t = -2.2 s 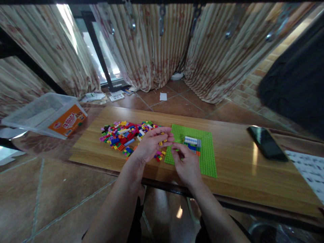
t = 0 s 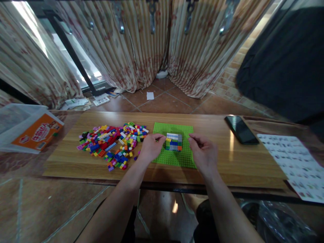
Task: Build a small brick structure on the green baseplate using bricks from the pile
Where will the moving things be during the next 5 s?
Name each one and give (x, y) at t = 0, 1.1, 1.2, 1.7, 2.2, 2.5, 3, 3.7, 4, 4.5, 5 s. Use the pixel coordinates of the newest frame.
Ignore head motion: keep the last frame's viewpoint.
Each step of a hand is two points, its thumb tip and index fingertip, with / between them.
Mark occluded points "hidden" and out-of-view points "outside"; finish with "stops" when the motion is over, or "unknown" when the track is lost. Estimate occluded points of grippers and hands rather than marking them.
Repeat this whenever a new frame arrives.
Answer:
narrow yellow brick: (169, 140) (174, 144) (177, 141) (177, 142) (176, 142) (177, 143) hidden hidden hidden hidden hidden
left hand: (165, 137)/(167, 142) (174, 142)/(175, 144) (174, 141)/(176, 142) (172, 142)/(177, 142) (173, 143)/(178, 146) (175, 144)/(177, 145) (176, 144)/(178, 143) (176, 144)/(177, 143) (177, 144)/(178, 144) (176, 143)/(177, 144) (170, 135)/(171, 142)
right hand: (189, 138)/(187, 136) (177, 148)/(175, 148) (177, 146)/(177, 148) (177, 146)/(178, 151) (183, 141)/(182, 146) (183, 138)/(183, 141) (178, 139)/(181, 141) (177, 139)/(180, 141) (177, 139)/(179, 141) (180, 138)/(180, 142) (176, 144)/(178, 142)

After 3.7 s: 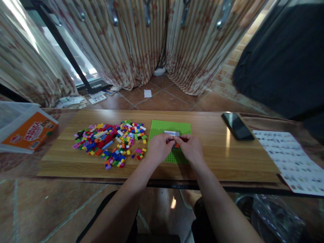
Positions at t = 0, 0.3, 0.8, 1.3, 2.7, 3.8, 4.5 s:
left hand: (174, 141)/(175, 140) (174, 141)/(175, 141) (173, 140)/(175, 141) (167, 132)/(169, 140) (170, 135)/(173, 137) (168, 136)/(170, 138) (167, 137)/(169, 139)

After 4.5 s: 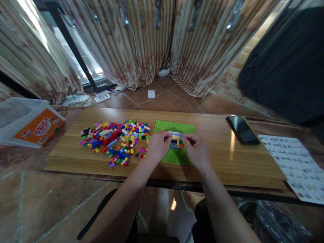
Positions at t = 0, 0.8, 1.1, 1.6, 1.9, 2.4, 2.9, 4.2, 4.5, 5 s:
left hand: (171, 138)/(173, 139) (175, 144)/(176, 144) (174, 144)/(176, 144) (167, 141)/(169, 141) (144, 131)/(148, 133) (130, 134)/(133, 136) (129, 133)/(133, 135) (105, 140)/(110, 138) (103, 149)/(108, 145) (103, 143)/(106, 143)
right hand: (183, 137)/(180, 138) (184, 139)/(181, 141) (180, 136)/(187, 132) (177, 138)/(183, 133) unknown

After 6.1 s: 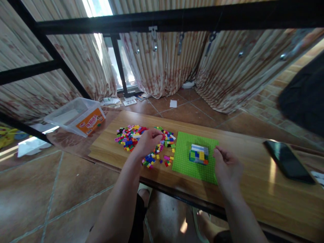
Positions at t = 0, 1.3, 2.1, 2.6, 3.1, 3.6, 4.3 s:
left hand: (163, 137)/(164, 138) (199, 156)/(198, 149) (195, 155)/(197, 146) (196, 155)/(199, 147) stops
right hand: (215, 150)/(214, 148) (214, 151)/(211, 150) (212, 152)/(208, 151) (211, 153)/(207, 152) (211, 152)/(207, 152) (211, 153)/(206, 152) (202, 151)/(207, 149)

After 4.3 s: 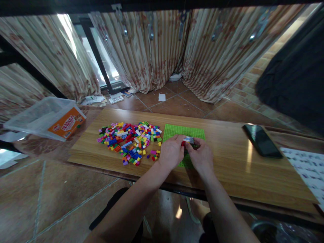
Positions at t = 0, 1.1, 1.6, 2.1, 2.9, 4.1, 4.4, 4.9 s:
small yellow brick: hidden hidden (159, 152) (159, 152) (158, 153) (165, 145) (194, 143) (191, 145)
left hand: (182, 145)/(186, 139) (176, 142)/(179, 135) (157, 131)/(160, 128) (144, 127)/(146, 125) (142, 129)/(145, 129) (150, 137)/(153, 140) (154, 137)/(157, 140) (157, 138)/(160, 140)
right hand: (187, 142)/(192, 139) (193, 138)/(193, 138) (201, 137)/(200, 136) (162, 158)/(161, 155) (156, 155)/(155, 150) (167, 147)/(166, 147) (196, 142)/(196, 145) (194, 145)/(192, 145)

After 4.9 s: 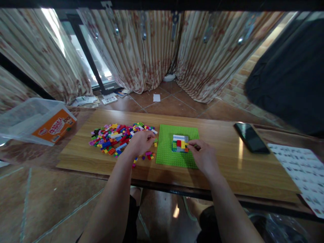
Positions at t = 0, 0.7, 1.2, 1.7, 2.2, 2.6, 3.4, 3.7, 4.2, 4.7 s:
left hand: (153, 139)/(155, 141) (150, 138)/(153, 141) (149, 139)/(151, 142) (144, 140)/(148, 139) (148, 141)/(150, 138) (161, 145)/(164, 140) (173, 147)/(175, 137) (174, 147)/(176, 137) (172, 145)/(176, 134) (173, 139)/(173, 134)
right hand: (189, 145)/(187, 145) (189, 141)/(189, 141) (186, 141)/(187, 141) (190, 139)/(188, 141) (192, 138)/(190, 139) (188, 138)/(186, 138) (194, 138)/(191, 138) stops

